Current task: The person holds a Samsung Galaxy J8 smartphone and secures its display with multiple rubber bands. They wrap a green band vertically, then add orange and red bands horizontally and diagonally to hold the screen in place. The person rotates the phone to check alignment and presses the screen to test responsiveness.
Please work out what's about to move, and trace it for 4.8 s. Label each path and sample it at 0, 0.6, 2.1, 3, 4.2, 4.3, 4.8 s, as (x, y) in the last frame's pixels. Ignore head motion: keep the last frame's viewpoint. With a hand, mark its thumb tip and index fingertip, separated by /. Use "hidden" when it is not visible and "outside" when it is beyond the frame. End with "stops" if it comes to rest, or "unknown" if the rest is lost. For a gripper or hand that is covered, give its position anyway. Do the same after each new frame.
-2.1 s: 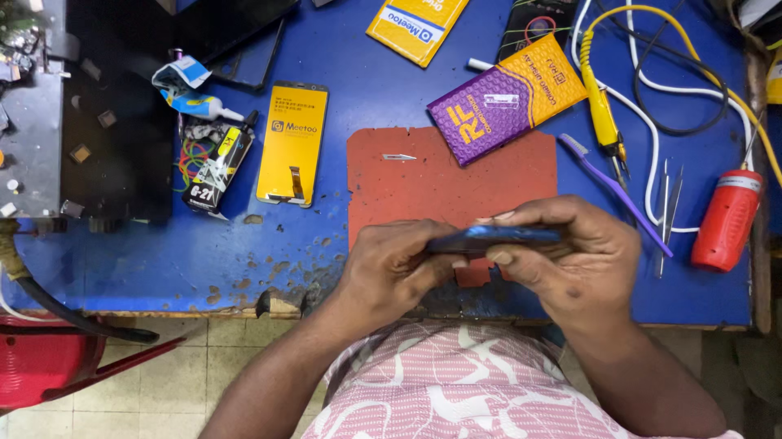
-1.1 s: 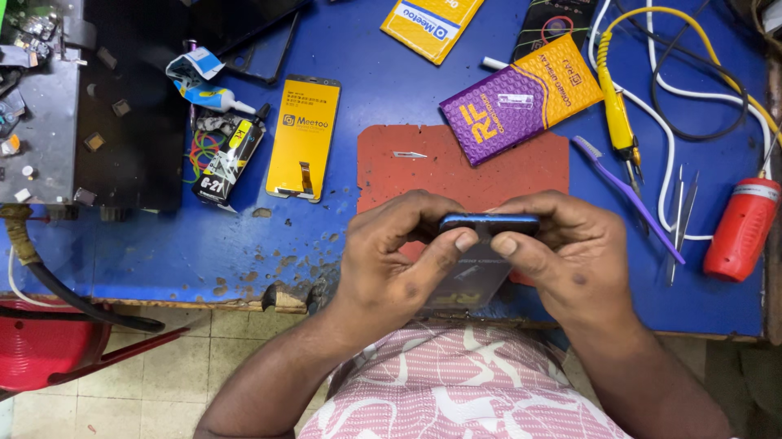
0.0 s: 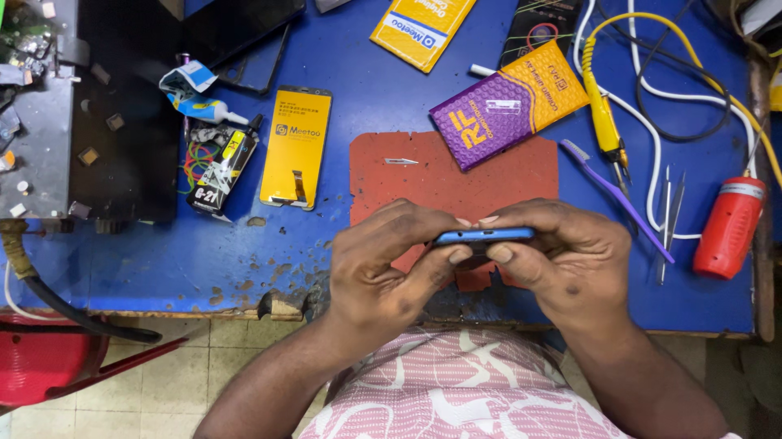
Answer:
blue Samsung smartphone: (484, 239) (462, 274) (348, 239) (380, 251) (296, 226) (276, 221) (328, 209)
crumpled stained white wipe: hidden hidden (309, 212) (373, 249) (426, 246) (429, 246) (486, 208)
left hand: (463, 252)/(459, 233) (471, 310)/(494, 219) (353, 241)/(376, 220) (399, 255)/(416, 216) (262, 199)/(273, 153) (226, 195)/(239, 143) (247, 188)/(260, 136)
right hand: (497, 249)/(496, 223) (485, 280)/(480, 258) (318, 179)/(313, 171) (394, 251)/(375, 234) (426, 259)/(424, 250) (442, 256)/(437, 244) (412, 260)/(424, 221)

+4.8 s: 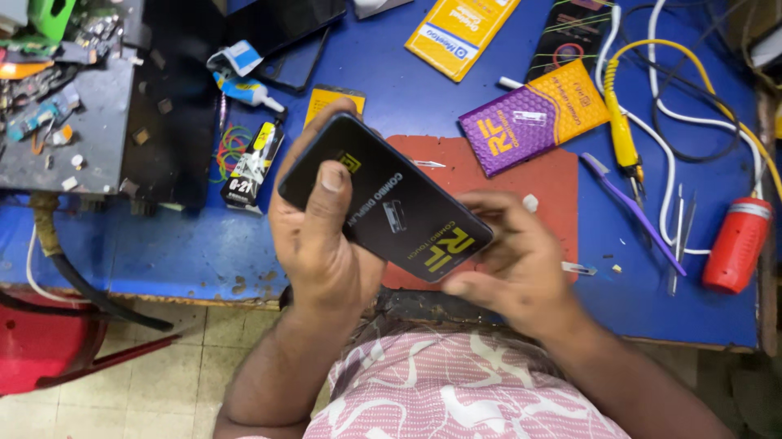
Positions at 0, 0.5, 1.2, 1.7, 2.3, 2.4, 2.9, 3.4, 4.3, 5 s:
blue Samsung smartphone: (386, 199) (497, 218) (440, 223) (438, 243) (435, 244) (436, 245) (438, 252) (440, 252) (441, 252) (447, 232)
left hand: (332, 168)/(339, 122) (452, 267)/(453, 213) (440, 222)/(426, 196) (428, 216)/(428, 192) (412, 216)/(409, 191) (413, 217)/(410, 192) (424, 225)/(424, 203) (427, 223)/(426, 202) (429, 221)/(428, 200) (417, 205)/(414, 181)
right hand: (452, 256)/(466, 220) (521, 204)/(537, 169) (469, 262)/(468, 247) (475, 279)/(473, 259) (472, 283)/(486, 236) (470, 285)/(485, 235) (469, 292)/(481, 238) (470, 294)/(482, 239) (470, 293)/(484, 238) (486, 266)/(510, 199)

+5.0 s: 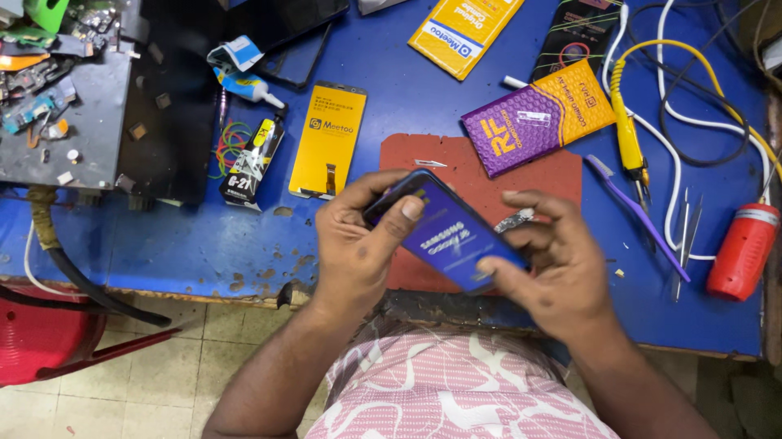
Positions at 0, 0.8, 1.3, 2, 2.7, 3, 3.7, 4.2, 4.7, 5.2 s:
blue Samsung smartphone: (446, 232) (488, 229) (472, 231) (414, 258) (376, 278) (278, 308) (272, 306) (372, 271) (428, 259) (445, 273)
green rubber band: hidden hidden hidden hidden hidden hidden (297, 112) (460, 185) (487, 177) (555, 201)
left hand: (415, 205)/(412, 180) (430, 251)/(435, 223) (451, 249)/(454, 231) (412, 276)/(429, 209) (374, 296)/(379, 218) (277, 284)/(299, 248) (277, 291)/(299, 254) (381, 250)/(407, 217) (444, 238)/(462, 209) (459, 255)/(479, 229)
right hand: (485, 267)/(511, 199) (505, 239)/(521, 193) (511, 237)/(515, 205) (450, 264)/(441, 235) (416, 272)/(404, 249) (292, 143)/(299, 127) (303, 111)/(306, 96) (465, 181)/(462, 170) (492, 191)/(489, 174) (554, 220)/(537, 191)

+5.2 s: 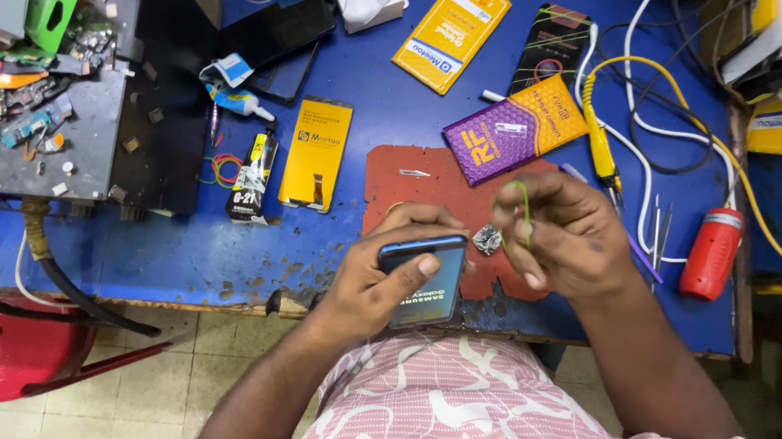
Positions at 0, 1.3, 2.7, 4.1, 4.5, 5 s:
blue Samsung smartphone: (423, 280) (393, 175) (434, 234) (434, 208) (389, 245) (330, 236)
green rubber band: (525, 210) (418, 184) (453, 226) (437, 203) (378, 234) (313, 229)
green rubber band: (395, 207) hidden hidden hidden hidden (410, 224)
left hand: (435, 262)/(455, 237) (295, 84)/(334, 84) (434, 181)/(436, 156) (306, 225)/(348, 153) (406, 263)/(414, 229) (348, 236)/(357, 204)
right hand: (525, 227)/(508, 200) (626, 298)/(611, 332) (516, 253)/(532, 228) (480, 235)/(522, 191) (422, 224)/(420, 163) (417, 243)/(419, 228)

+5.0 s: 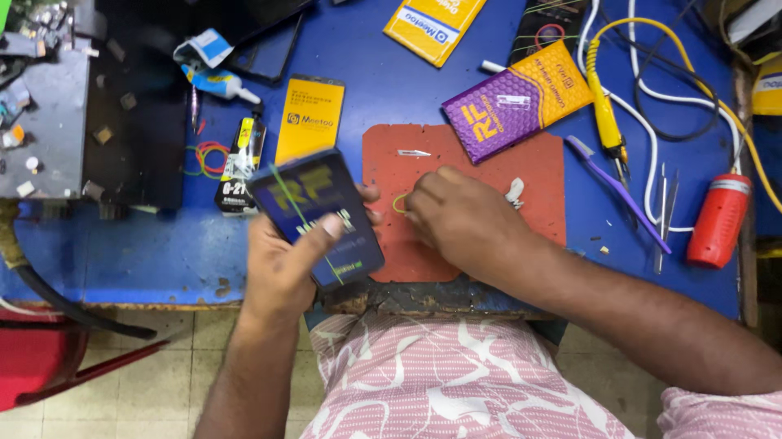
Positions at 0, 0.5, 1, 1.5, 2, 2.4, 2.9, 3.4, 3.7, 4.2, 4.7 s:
blue Samsung smartphone: (318, 219) (411, 238) (346, 193) (317, 126) (398, 186) (452, 244) (460, 243) (441, 239) (381, 177) (391, 185) (468, 212)
green rubber band: (299, 213) (399, 228) (318, 187) (310, 166) (371, 187) (445, 227) (462, 234) (434, 226) (371, 193) (380, 203) (456, 212)
green rubber band: (402, 204) (510, 193) (379, 211) (414, 212) (439, 247) (498, 241) (497, 239) (465, 224) (394, 172) (403, 182) (483, 207)
left hand: (336, 219)/(346, 185) (427, 247)/(428, 219) (354, 185)/(335, 135) (252, 83)/(294, 64) (423, 205)/(404, 117) (463, 262)/(476, 199) (469, 272)/(490, 208) (462, 249)/(461, 174) (358, 157)/(341, 95) (353, 162)/(347, 102) (418, 205)/(421, 155)
right hand: (411, 224)/(412, 208) (501, 206)/(498, 163) (431, 301)/(448, 285) (580, 338)/(572, 346) (482, 269)/(457, 206) (500, 236)/(487, 195) (498, 230)/(490, 204) (504, 219)/(505, 187) (481, 259)/(482, 246) (474, 263)/(472, 252) (459, 256)/(457, 220)

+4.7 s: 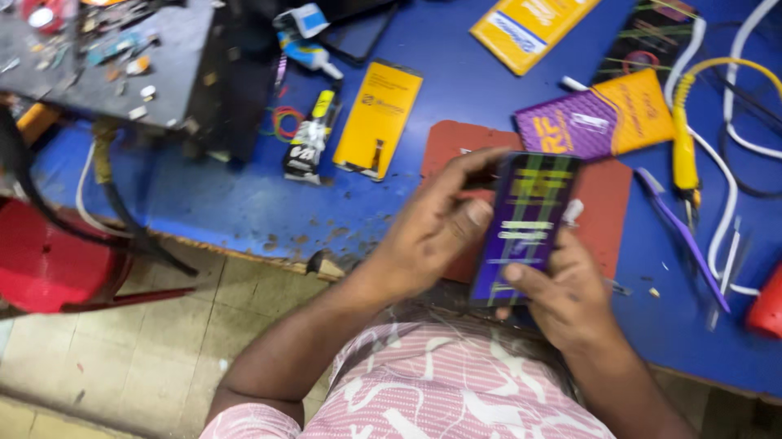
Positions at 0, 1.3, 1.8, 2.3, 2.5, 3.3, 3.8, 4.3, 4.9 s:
blue Samsung smartphone: (525, 227) (601, 220) (508, 242) (415, 228) (426, 241) (485, 275) (515, 248) (460, 222) (469, 238)
green rubber band: (513, 224) (587, 216) (493, 238) (404, 231) (413, 242) (470, 271) (514, 227) (454, 222) (452, 233)
green rubber band: (542, 224) (614, 226) (526, 236) (432, 228) (442, 240) (497, 281) (542, 241) (482, 221) (486, 238)
orange rubber band: hidden (464, 222) (476, 226) (487, 229) (488, 236) (594, 250) (553, 231) (494, 200) (476, 205)
yellow rubber band: hidden (468, 185) (482, 207) (495, 226) (495, 226) (495, 226) (495, 226) (495, 226) hidden
red rubber band: hidden (468, 209) (482, 219) (496, 229) (496, 229) (496, 229) (496, 229) (496, 229) hidden
left hand: (488, 208)/(498, 160) (444, 210)/(457, 192) (494, 241)/(507, 202) (424, 218)/(439, 197) (439, 231)/(453, 214) (499, 274)/(515, 240) (533, 269)/(507, 183) (472, 246)/(516, 170) (462, 261)/(515, 168)
right hand: (510, 269)/(512, 233) (562, 254)/(579, 221) (502, 280)/(510, 247) (497, 272)/(487, 249) (493, 260)/(502, 249) (619, 259)/(632, 227) (542, 238)/(547, 211) (540, 258)/(558, 232) (500, 260)/(501, 227)

